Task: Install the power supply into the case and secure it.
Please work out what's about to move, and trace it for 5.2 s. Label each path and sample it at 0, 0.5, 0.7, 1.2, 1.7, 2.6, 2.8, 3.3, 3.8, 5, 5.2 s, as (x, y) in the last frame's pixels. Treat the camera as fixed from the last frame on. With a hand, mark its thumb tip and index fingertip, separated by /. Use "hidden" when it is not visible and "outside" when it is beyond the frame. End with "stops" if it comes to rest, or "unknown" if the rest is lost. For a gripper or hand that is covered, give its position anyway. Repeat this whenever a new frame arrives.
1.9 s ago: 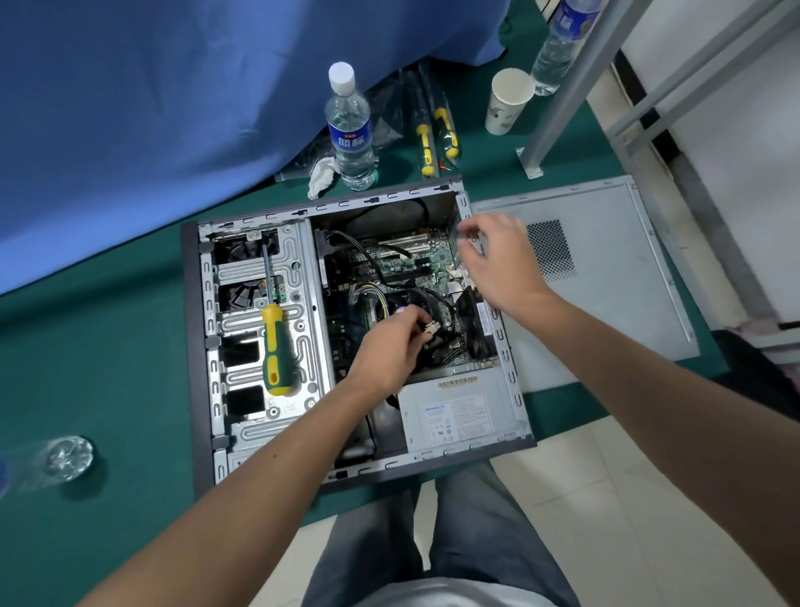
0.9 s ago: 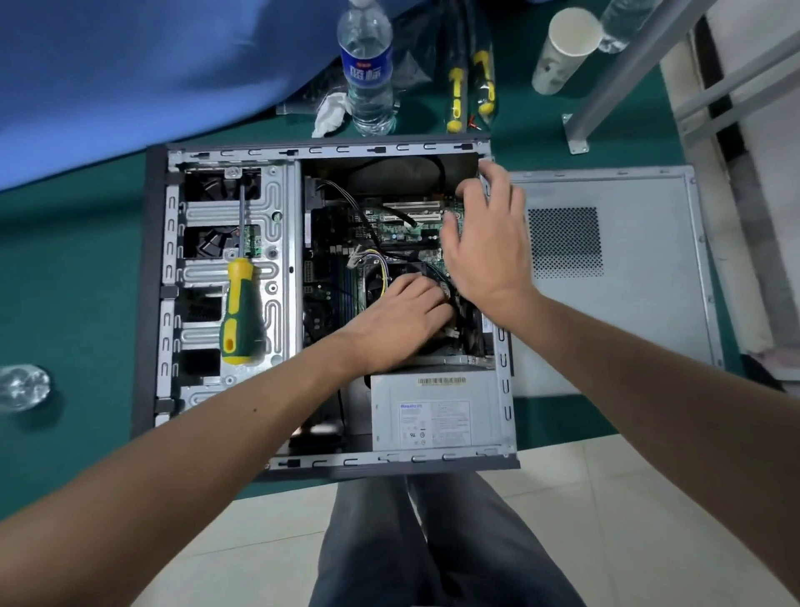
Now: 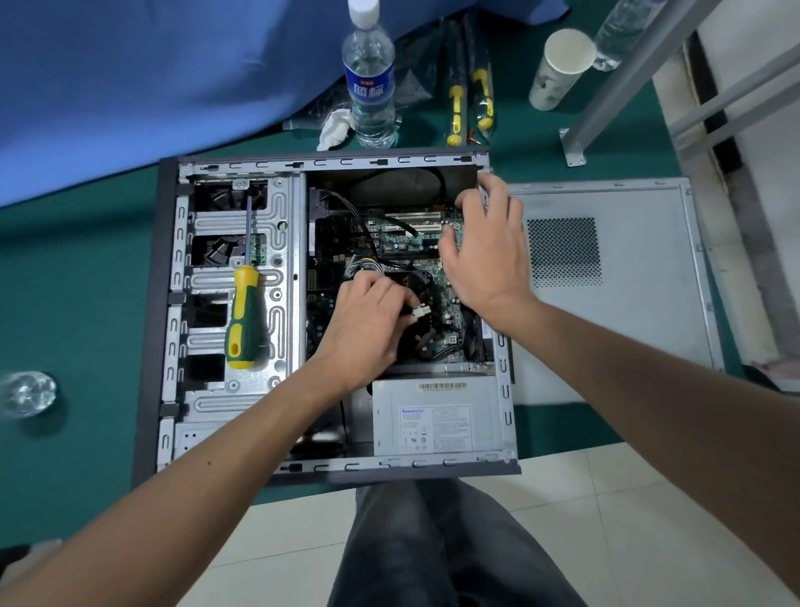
yellow and black power cable with small white plug: (428, 325) (443, 346) (447, 340) hidden hidden hidden hidden hidden hidden hidden hidden
left hand: (407, 314)/(408, 301) (436, 318)/(429, 296) (442, 330)/(434, 318) (449, 333)/(436, 326) (442, 327)/(441, 322) (434, 323)/(439, 326) (433, 322)/(438, 327) (425, 325)/(430, 332) (433, 323)/(436, 328) (436, 332)/(431, 338) (438, 332)/(432, 336)

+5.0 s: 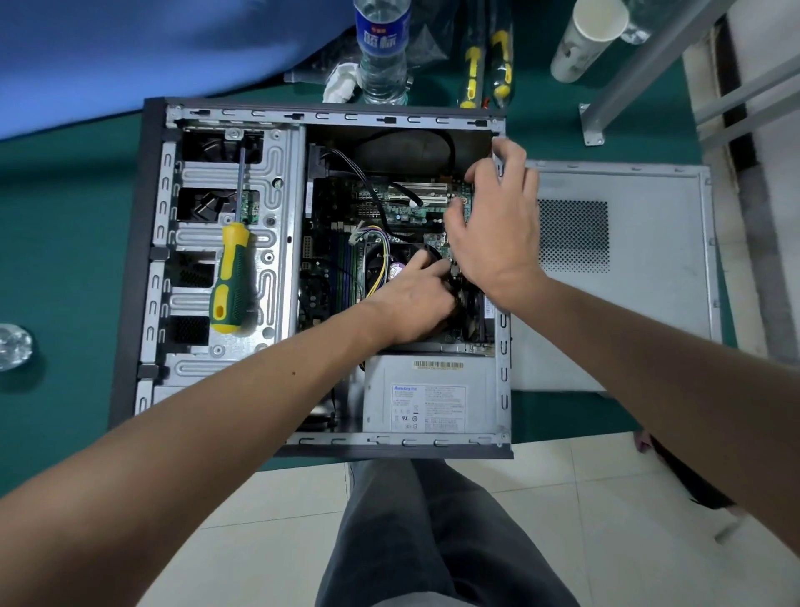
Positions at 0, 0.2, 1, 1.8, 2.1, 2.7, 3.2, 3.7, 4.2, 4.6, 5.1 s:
yellow and green screwdriver: (235, 239) (235, 239) (235, 239) (235, 239) (235, 239) (235, 239) (235, 239) (235, 239) (218, 224) (241, 168) (221, 174)
left hand: (435, 309)/(429, 315) (436, 309)/(430, 313) (436, 301)/(438, 305) (450, 310)/(442, 303) (448, 311)/(439, 306) (442, 317)/(436, 316) (447, 313)/(443, 312) (290, 253)/(269, 214) (238, 268)/(245, 221) (232, 214)/(257, 173) (279, 213)/(285, 169)

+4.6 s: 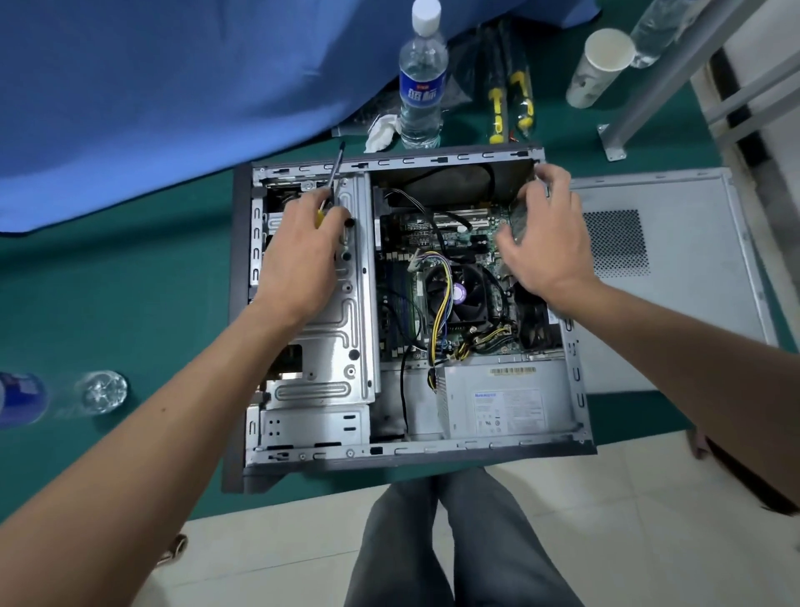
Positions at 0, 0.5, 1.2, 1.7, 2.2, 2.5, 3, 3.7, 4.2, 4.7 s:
yellow and green screwdriver: (321, 214) (303, 221) stops
multicolored power cable bundle with wide white plug: (446, 298) (446, 298) (434, 333) (434, 305) (420, 310) (418, 310) stops
left hand: (312, 254)/(331, 217) (356, 249)/(358, 211) (359, 254)/(357, 220) stops
right hand: (506, 226)/(524, 207) (503, 224)/(521, 202) (425, 291)/(402, 277) (406, 253)/(397, 240) (407, 253)/(401, 255) (401, 256)/(398, 258) (397, 264)/(391, 262) (385, 273)/(379, 267) stops

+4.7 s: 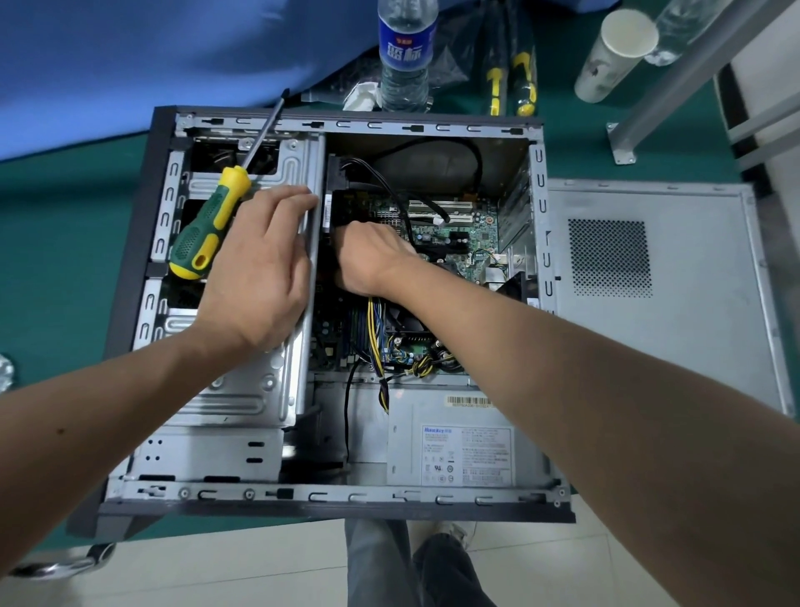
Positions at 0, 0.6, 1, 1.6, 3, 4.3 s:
right hand: (346, 265)/(342, 256) (364, 243)/(359, 247) (364, 247)/(357, 245) (360, 252)/(353, 249) (347, 255)/(341, 251) (327, 250)/(330, 241)

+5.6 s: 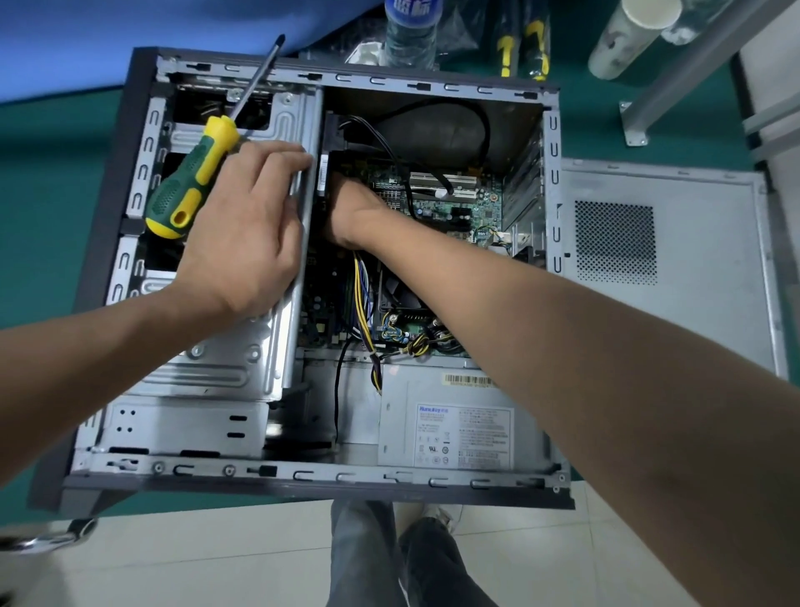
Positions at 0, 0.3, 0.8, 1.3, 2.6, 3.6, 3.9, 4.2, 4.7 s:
yellow and green screwdriver: (219, 135) (219, 135) (219, 135) (219, 135) (484, 150) (557, 216) (540, 225) (537, 221) (630, 259)
multicolored power cable bundle with wide white plug: (361, 283) (364, 286) (364, 301) (366, 325) hidden (356, 282) stops
left hand: (290, 198)/(298, 156) (290, 200)/(298, 157) (289, 203)/(298, 158) (291, 213)/(301, 168) (529, 175)/(503, 208) (543, 281)/(489, 301) (547, 279)/(498, 306) (544, 282)/(498, 312) (540, 280)/(497, 278)
right hand: (304, 213)/(309, 200) (301, 213)/(306, 205) (326, 218)/(324, 221) (341, 260)/(340, 248) (483, 250)/(494, 182) (539, 247)/(548, 249) (531, 251)/(533, 254) (525, 244)/(533, 250) (584, 288)/(593, 296)

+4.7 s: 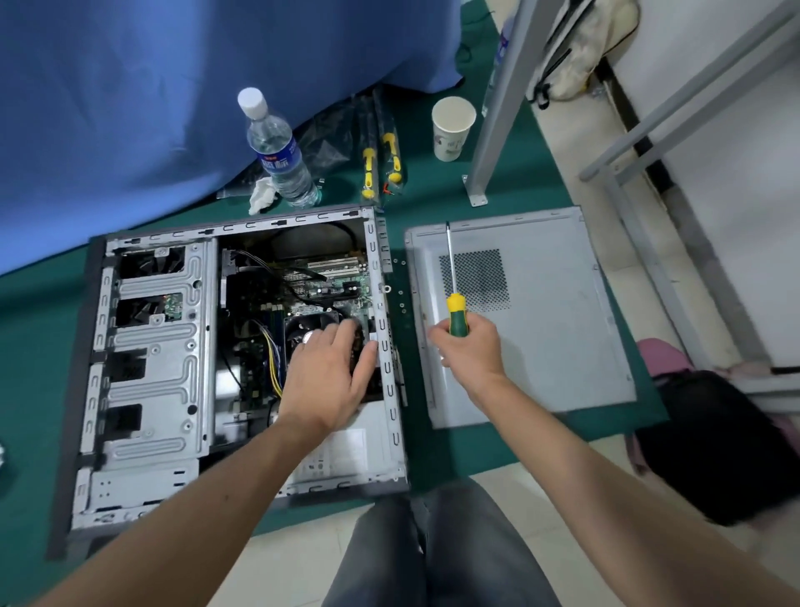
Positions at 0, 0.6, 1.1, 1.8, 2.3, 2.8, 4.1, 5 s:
yellow and green screwdriver: (456, 304) (456, 409) (531, 486) (598, 430) (588, 397) (520, 387) (504, 402) (503, 394)
small silver screw: hidden hidden (398, 442) (473, 388) (465, 385) (430, 389) (411, 408) (416, 396)
left hand: (372, 339)/(358, 338) (419, 466)/(433, 451) (403, 452)/(401, 441) (474, 400)/(473, 392) (466, 382)/(463, 372) (427, 387)/(426, 392) (414, 397)/(409, 401) (413, 398)/(411, 396)
right hand: (433, 329)/(439, 334) (420, 436)/(419, 442) (512, 493)/(571, 513) (581, 437)/(646, 459) (611, 417)/(601, 395) (555, 388)/(556, 379) (544, 402)/(533, 388) (543, 392)/(532, 380)

